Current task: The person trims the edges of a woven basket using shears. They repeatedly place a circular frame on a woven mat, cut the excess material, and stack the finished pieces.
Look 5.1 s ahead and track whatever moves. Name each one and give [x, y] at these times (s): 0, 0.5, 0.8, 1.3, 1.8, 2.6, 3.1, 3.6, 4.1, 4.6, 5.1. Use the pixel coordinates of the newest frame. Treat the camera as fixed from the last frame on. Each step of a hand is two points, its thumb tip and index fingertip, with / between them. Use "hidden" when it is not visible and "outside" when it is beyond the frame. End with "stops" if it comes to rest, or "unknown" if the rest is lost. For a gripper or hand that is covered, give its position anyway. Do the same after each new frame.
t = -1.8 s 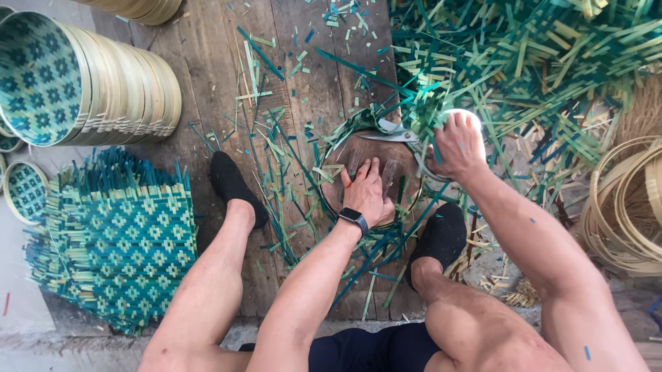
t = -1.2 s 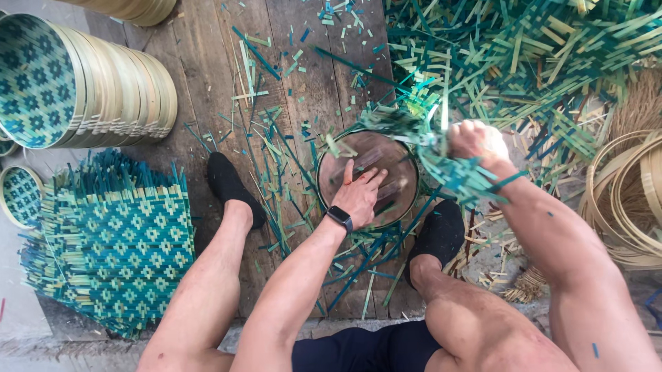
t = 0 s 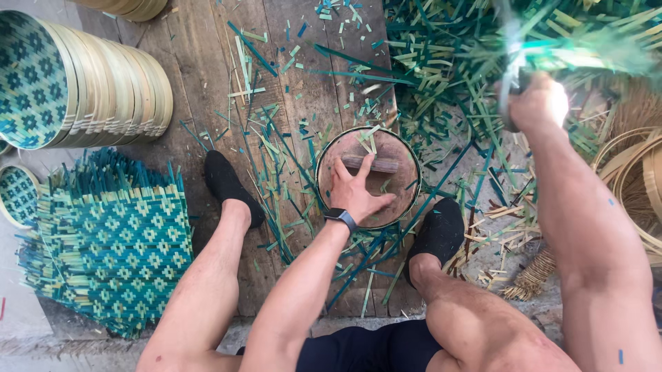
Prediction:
large metal shears: [513, 64] [522, 121] stops
round wooden mold with two handles: [367, 179] [372, 173] [372, 173] [368, 178] [366, 159] [379, 144] [389, 164] [451, 160] [364, 160] [357, 153] [357, 153]
round green woven basket tray: [367, 179] [372, 173] [372, 173] [368, 178] [367, 159] [372, 148] [348, 153] [305, 79] outside stops
left hand: [390, 195]/[368, 153] [384, 128]/[382, 119] [383, 128]/[379, 122] [327, 161]/[321, 159] [356, 207]/[353, 207] [352, 178]/[338, 170] [314, 147]/[311, 138] [284, 141]/[289, 141] [320, 168]/[320, 164] [198, 240]/[151, 238] [197, 247]/[168, 249]
right hand: [498, 99]/[526, 96] [417, 167]/[423, 164] [413, 163]/[416, 164] [409, 186]/[413, 186] [412, 180]/[417, 180] [373, 196]/[383, 125] [390, 203]/[413, 143] [441, 205]/[489, 148] [413, 195]/[399, 166] [422, 188]/[417, 180] [421, 188]/[417, 182]

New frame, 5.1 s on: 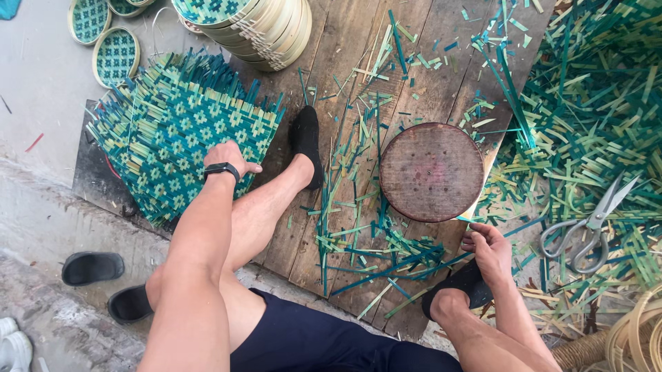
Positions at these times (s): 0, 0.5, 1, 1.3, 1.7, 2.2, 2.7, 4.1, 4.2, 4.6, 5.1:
green patterned woven mat: [209, 139] [212, 141] [177, 107] [442, 148] [447, 174] [440, 170] [452, 174] stops
thin bamboo hoop: hidden hidden hidden hidden hidden hidden hidden outside outside [514, 367] [501, 280]
left hand: [260, 170]/[234, 158] [258, 169]/[234, 156] [168, 100]/[163, 87] [373, 208]/[396, 188] [399, 178]/[389, 156] [385, 161]/[380, 155] [372, 145]/[352, 125] [539, 244]/[569, 243] [505, 220]/[541, 234] [496, 181]/[477, 248] [473, 173]/[455, 206]
right hand: [474, 232]/[471, 226] [479, 233]/[475, 227] [478, 236]/[475, 230] [520, 217]/[491, 210] [490, 193]/[492, 188] [509, 189]/[527, 186] outside [599, 296]/[642, 286] [539, 277]/[559, 266] [495, 257]/[490, 243] [527, 195]/[559, 229]

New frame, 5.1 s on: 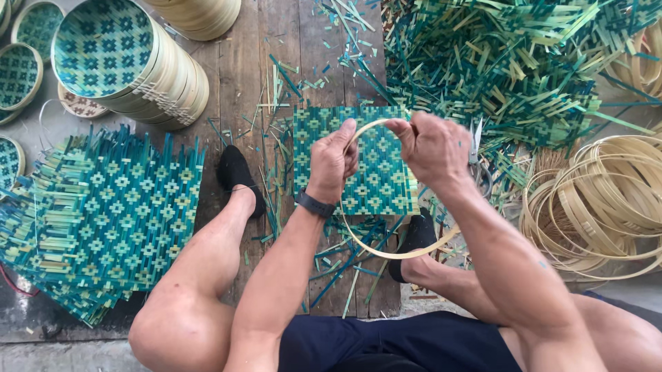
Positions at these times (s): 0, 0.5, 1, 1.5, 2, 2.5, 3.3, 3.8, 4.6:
green patterned woven mat: [355, 161] [355, 161] [355, 161] [355, 161] [355, 161] [355, 161] [355, 161] [355, 161] [341, 162]
thin bamboo hoop: [401, 188] [382, 129] [356, 140] [347, 152] [346, 155] [348, 156] [349, 151] [348, 141] [342, 148]
left hand: [348, 121]/[349, 151] [298, 113]/[312, 136] [293, 108]/[299, 124] [305, 155]/[302, 142] [302, 162]/[298, 154] [304, 165]/[300, 159] [328, 124]/[326, 113] [335, 107]/[333, 106] [336, 109]/[333, 114]
right hand: [387, 122]/[417, 138] [469, 109]/[441, 123] [416, 134]/[409, 142] [390, 145]/[395, 139] [388, 148]/[392, 144] [389, 148]/[395, 145] [341, 189]/[343, 151] [323, 184]/[323, 158] [358, 107]/[361, 107]

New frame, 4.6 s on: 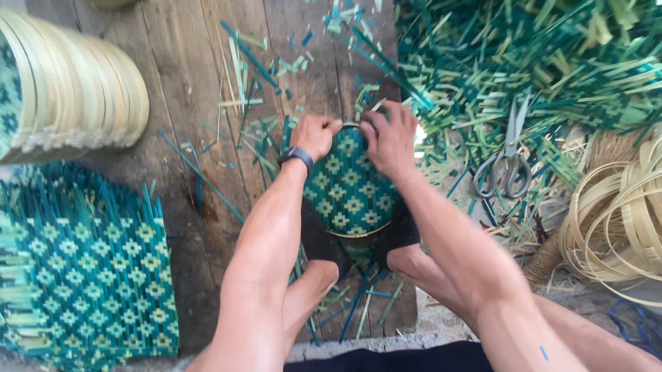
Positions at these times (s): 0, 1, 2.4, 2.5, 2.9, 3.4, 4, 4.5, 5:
large metal shears: [510, 151] [510, 151] [510, 151] [510, 151] [510, 151] [510, 151] [510, 151] [495, 169] [482, 170]
round wooden mold with two handles: hidden hidden hidden hidden hidden [365, 224] [375, 241] [376, 215] [379, 211]
green patterned woven mat: [350, 180] [349, 185] [354, 180] [355, 189] [374, 182] [373, 193] [384, 207] [374, 197] [369, 197]
thin bamboo hoop: [352, 180] [350, 184] [355, 202] [356, 210] [370, 206] [365, 224] [375, 241] [376, 215] [379, 211]
left hand: [341, 119]/[336, 123] [305, 157]/[300, 155] [304, 215]/[295, 209] [304, 215]/[300, 211] [290, 212]/[305, 208] [305, 214]/[306, 211] [279, 218]/[261, 213] [396, 221]/[345, 196] [375, 220]/[366, 182]
right hand: [373, 123]/[377, 120] [313, 139]/[344, 138] [477, 257]/[488, 232] [445, 250]/[455, 226] [428, 205]/[430, 200] [399, 241]/[421, 204] [361, 264]/[370, 215] [470, 199]/[492, 184] [476, 210]/[503, 198]

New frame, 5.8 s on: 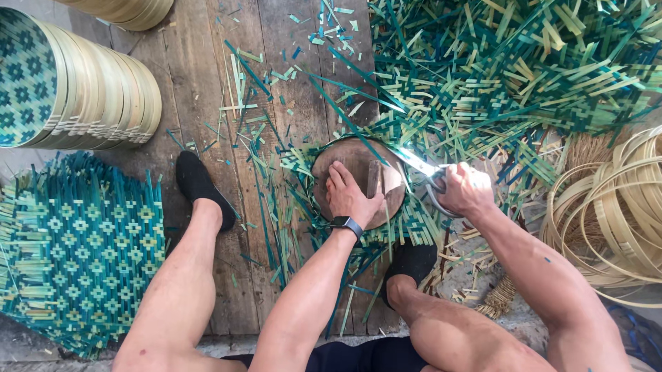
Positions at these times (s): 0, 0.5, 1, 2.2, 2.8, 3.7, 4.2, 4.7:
large metal shears: [431, 173] [432, 160] [419, 161] [411, 155] [416, 155] [414, 161] [414, 155] [395, 155]
round wooden mold with two handles: [358, 183] [356, 183] [353, 190] [346, 192] [344, 188] [349, 191] stops
green patterned woven mat: [361, 186] [356, 186] [353, 191] [343, 193] [341, 189] [348, 189] stops
thin bamboo hoop: [358, 183] [356, 183] [353, 190] [346, 192] [344, 188] [349, 191] stops
ragged green woven offcut: hidden hidden hidden hidden hidden [404, 154] [428, 161] [436, 186]
left hand: [380, 193]/[333, 162] [375, 204]/[342, 161] [360, 214]/[355, 162] [363, 223]/[362, 177] [377, 199]/[340, 171] [356, 214]/[361, 179] [374, 197]/[328, 171] [377, 212]/[348, 162]
right hand: [431, 182]/[449, 173] [435, 173]/[452, 157] [424, 173]/[440, 154] [424, 168]/[431, 152] [420, 169]/[433, 153] [420, 171]/[432, 147] [433, 164]/[432, 159] [417, 169]/[427, 144]

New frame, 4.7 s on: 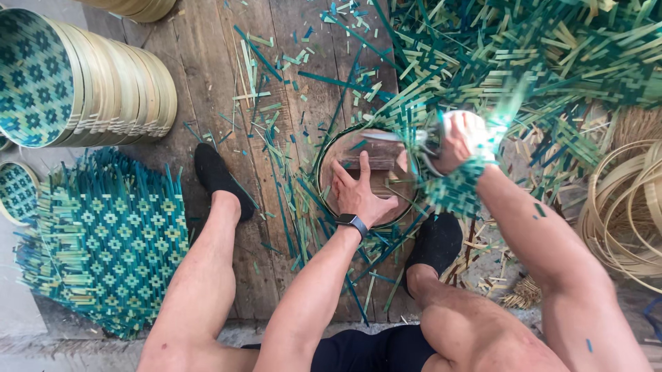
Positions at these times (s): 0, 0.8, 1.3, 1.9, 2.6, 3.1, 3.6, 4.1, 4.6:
large metal shears: [414, 139] [425, 141] [438, 136] [534, 78] [516, 105] stops
round wooden mold with two handles: [367, 178] [369, 185] [367, 191] [366, 192] [375, 192] [372, 189] [376, 165] [386, 170] [459, 174]
green patterned woven mat: [367, 178] [369, 185] [367, 191] [366, 192] [375, 192] [372, 189] [376, 165] [380, 169] [355, 183]
thin bamboo hoop: [367, 178] [369, 185] [367, 191] [366, 192] [375, 192] [372, 189] [376, 165] [380, 169] [355, 183]
ragged green woven offcut: [460, 170] [466, 169] [449, 153] hidden hidden hidden hidden hidden hidden
left hand: [395, 201]/[364, 149] [374, 226]/[390, 167] [355, 226]/[396, 184] [379, 195]/[389, 161] [384, 148]/[381, 141] [328, 176]/[323, 172] [353, 209]/[349, 211] [355, 206]/[338, 196] [315, 204]/[317, 205]
right hand: [439, 152]/[450, 125] [444, 158]/[457, 135] [450, 146]/[453, 129] [497, 104]/[531, 104] [414, 179]/[419, 179] [419, 190]/[423, 184] [418, 191]/[424, 190] [385, 189]/[423, 145] [495, 188]/[467, 159]

